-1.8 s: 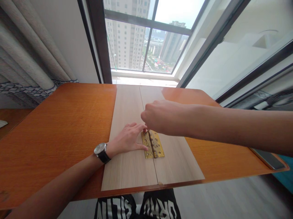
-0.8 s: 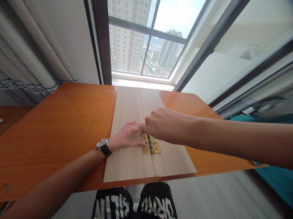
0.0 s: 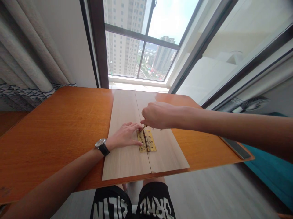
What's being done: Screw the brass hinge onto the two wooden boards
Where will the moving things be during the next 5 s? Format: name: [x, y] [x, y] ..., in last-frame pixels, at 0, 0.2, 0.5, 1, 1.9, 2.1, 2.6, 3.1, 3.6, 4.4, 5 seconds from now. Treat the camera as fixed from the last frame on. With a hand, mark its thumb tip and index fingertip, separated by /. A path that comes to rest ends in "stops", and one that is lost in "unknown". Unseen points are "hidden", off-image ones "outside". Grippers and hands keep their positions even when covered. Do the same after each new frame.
yellow and black screwdriver: [145, 127] [144, 128] [145, 127] hidden hidden hidden hidden hidden [165, 124] [168, 133] [172, 143]
left hand: [143, 146]/[143, 131] [143, 146]/[143, 131] [143, 146]/[143, 131] [143, 146]/[142, 131] [142, 146]/[144, 130] [142, 145]/[142, 131] [142, 145]/[143, 131] [144, 150]/[145, 128] [144, 150]/[145, 126] [145, 150]/[145, 127] [145, 151]/[146, 129]
right hand: [144, 125]/[150, 124] [150, 125]/[144, 125] [148, 124]/[150, 125] [146, 125]/[150, 129] [146, 130]/[147, 132] [142, 132]/[144, 135] [142, 137]/[141, 138] unknown

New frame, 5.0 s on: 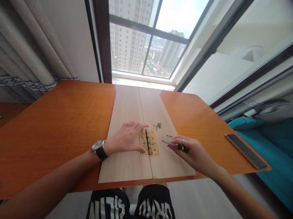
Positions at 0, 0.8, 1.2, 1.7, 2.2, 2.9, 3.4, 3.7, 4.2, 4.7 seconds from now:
yellow and black screwdriver: [176, 146] [142, 128] [141, 127] [139, 130] [163, 128] [161, 130] [151, 127] [149, 124] [146, 119] [146, 121]
left hand: [146, 152]/[148, 128] [145, 147]/[143, 133] [143, 142]/[141, 136] [142, 136]/[142, 134] [142, 137]/[141, 136] stops
right hand: [170, 147]/[168, 149] [143, 136]/[145, 140] [143, 135]/[144, 139] [142, 136]/[142, 136] [169, 131]/[159, 129] [167, 131]/[158, 132] [152, 128]/[154, 130] [155, 123]/[144, 122] [147, 120]/[146, 118] [143, 121]/[146, 117]

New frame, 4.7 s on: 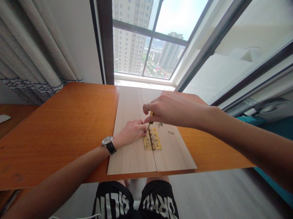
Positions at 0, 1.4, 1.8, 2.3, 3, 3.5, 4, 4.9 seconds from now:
yellow and black screwdriver: [150, 119] [151, 122] [153, 120] [151, 125] [151, 126] [153, 124] [151, 124] [150, 125]
left hand: [146, 134]/[145, 135] [148, 144]/[149, 130] [149, 133]/[148, 135] [149, 154]/[151, 131] [150, 154]/[151, 129] [150, 153]/[152, 126] [149, 153]/[151, 128] [153, 126]/[149, 134]
right hand: [148, 118]/[150, 115] [149, 121]/[156, 121] [150, 123]/[146, 115] [158, 119]/[158, 122] [161, 121]/[160, 125] [158, 126]/[149, 122] [154, 125]/[160, 121] [155, 123]/[156, 125]

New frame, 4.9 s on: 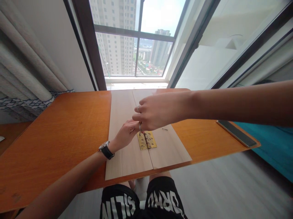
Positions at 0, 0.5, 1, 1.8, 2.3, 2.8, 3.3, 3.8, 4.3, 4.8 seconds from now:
yellow and black screwdriver: [140, 126] [143, 124] [143, 127] [143, 131] [144, 119] [144, 120] [143, 124] [143, 127] [143, 128] [142, 132]
left hand: [144, 126]/[142, 134] [146, 124]/[145, 131] [149, 124]/[145, 121] [152, 127]/[152, 133] [149, 124]/[148, 124] [151, 122]/[147, 117] [154, 128]/[148, 123] [151, 123]/[150, 127] [150, 120]/[146, 122] unknown
right hand: [143, 123]/[145, 125] [145, 122]/[142, 122] [139, 121]/[147, 118] [145, 124]/[146, 122] [146, 119]/[145, 116] [149, 111]/[156, 113] [142, 116]/[141, 116] [139, 118]/[139, 117] [141, 113]/[138, 111] [134, 116]/[133, 114]

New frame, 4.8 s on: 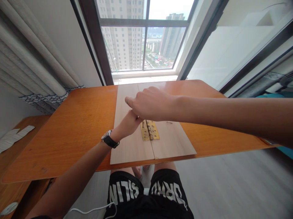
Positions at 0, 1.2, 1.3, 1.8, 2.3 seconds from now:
yellow and black screwdriver: [143, 123] [144, 123] [143, 121] [143, 121] [145, 117]
right hand: [135, 107]/[135, 106] [135, 106]/[130, 102] [135, 110]/[131, 108] [140, 105]/[137, 103] [150, 105]/[153, 109]

